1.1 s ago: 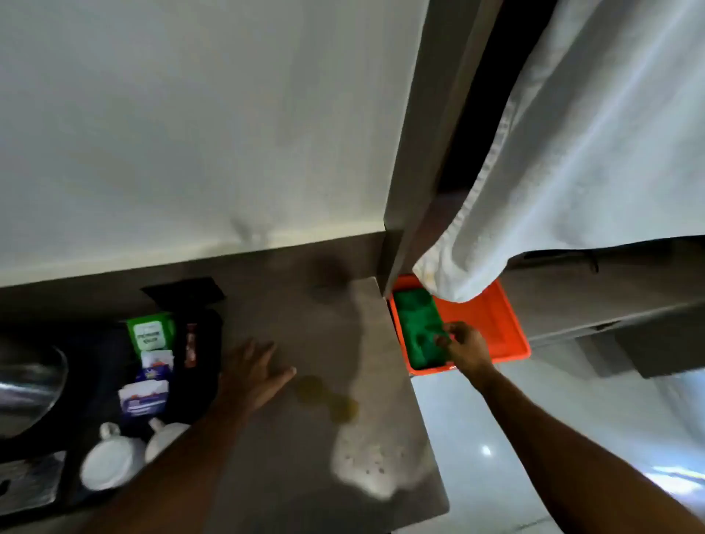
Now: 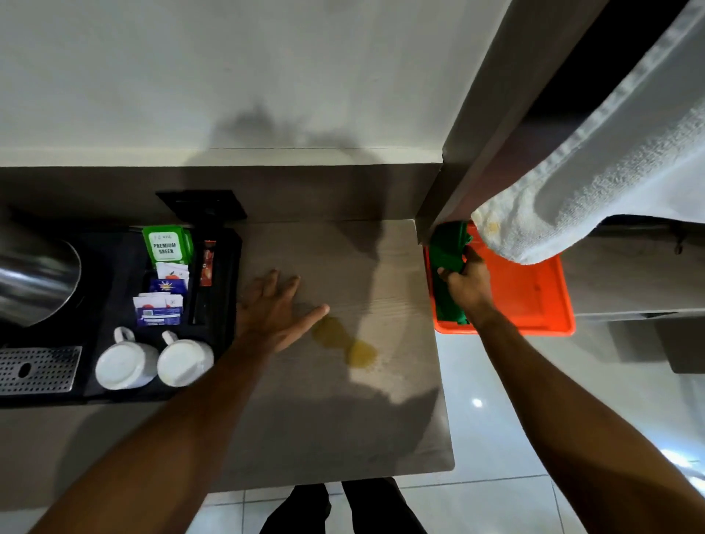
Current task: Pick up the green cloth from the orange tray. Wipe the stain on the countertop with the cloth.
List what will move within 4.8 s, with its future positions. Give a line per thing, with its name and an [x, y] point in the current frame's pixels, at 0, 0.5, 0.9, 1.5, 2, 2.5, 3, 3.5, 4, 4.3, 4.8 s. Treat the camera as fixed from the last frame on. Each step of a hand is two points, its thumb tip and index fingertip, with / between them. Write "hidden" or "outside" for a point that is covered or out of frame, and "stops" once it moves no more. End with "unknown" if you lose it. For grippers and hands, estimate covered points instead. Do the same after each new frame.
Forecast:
green cloth: [449, 272] [377, 294] [332, 274] [371, 297] [355, 291] [346, 392] [381, 431] [354, 257] [350, 452] [313, 279] [316, 444]
left hand: [326, 307]/[296, 275] [300, 438]/[286, 379] [281, 434]/[271, 377] [283, 441]/[270, 384] [278, 453]/[259, 394] [279, 474]/[252, 400] [274, 478]/[238, 403] [277, 467]/[243, 393] [279, 483]/[244, 411] [279, 474]/[244, 402] [266, 500]/[230, 420]
right hand: [441, 269]/[449, 250] [345, 299]/[360, 268] [303, 281]/[304, 253] [345, 304]/[345, 274] [328, 292]/[330, 263] [313, 398]/[310, 363] [352, 443]/[355, 404] [331, 266]/[334, 241] [310, 471]/[323, 426] [276, 292]/[287, 263] [280, 480]/[280, 433]

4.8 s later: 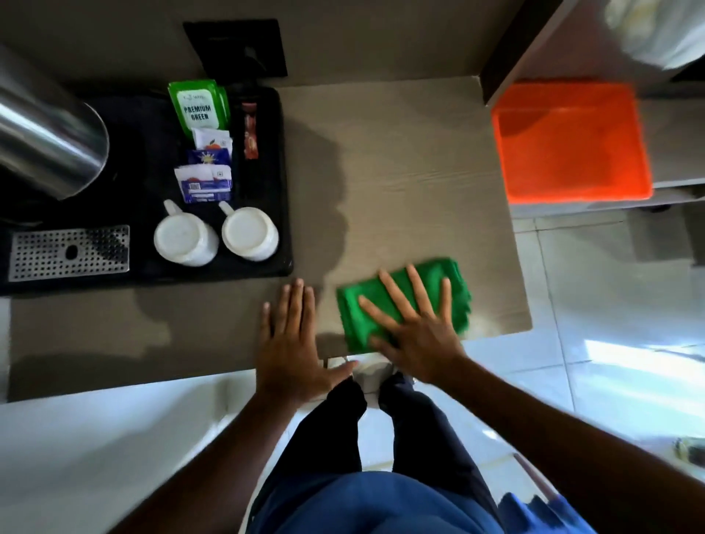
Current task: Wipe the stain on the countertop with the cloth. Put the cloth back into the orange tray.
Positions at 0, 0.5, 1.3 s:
green cloth: [403, 305] [430, 323] [584, 146]
left hand: [357, 358]/[307, 290] [355, 368]/[310, 293] [490, 212]/[433, 185]
right hand: [369, 340]/[363, 298] [431, 364]/[407, 335] [602, 136]/[595, 109]

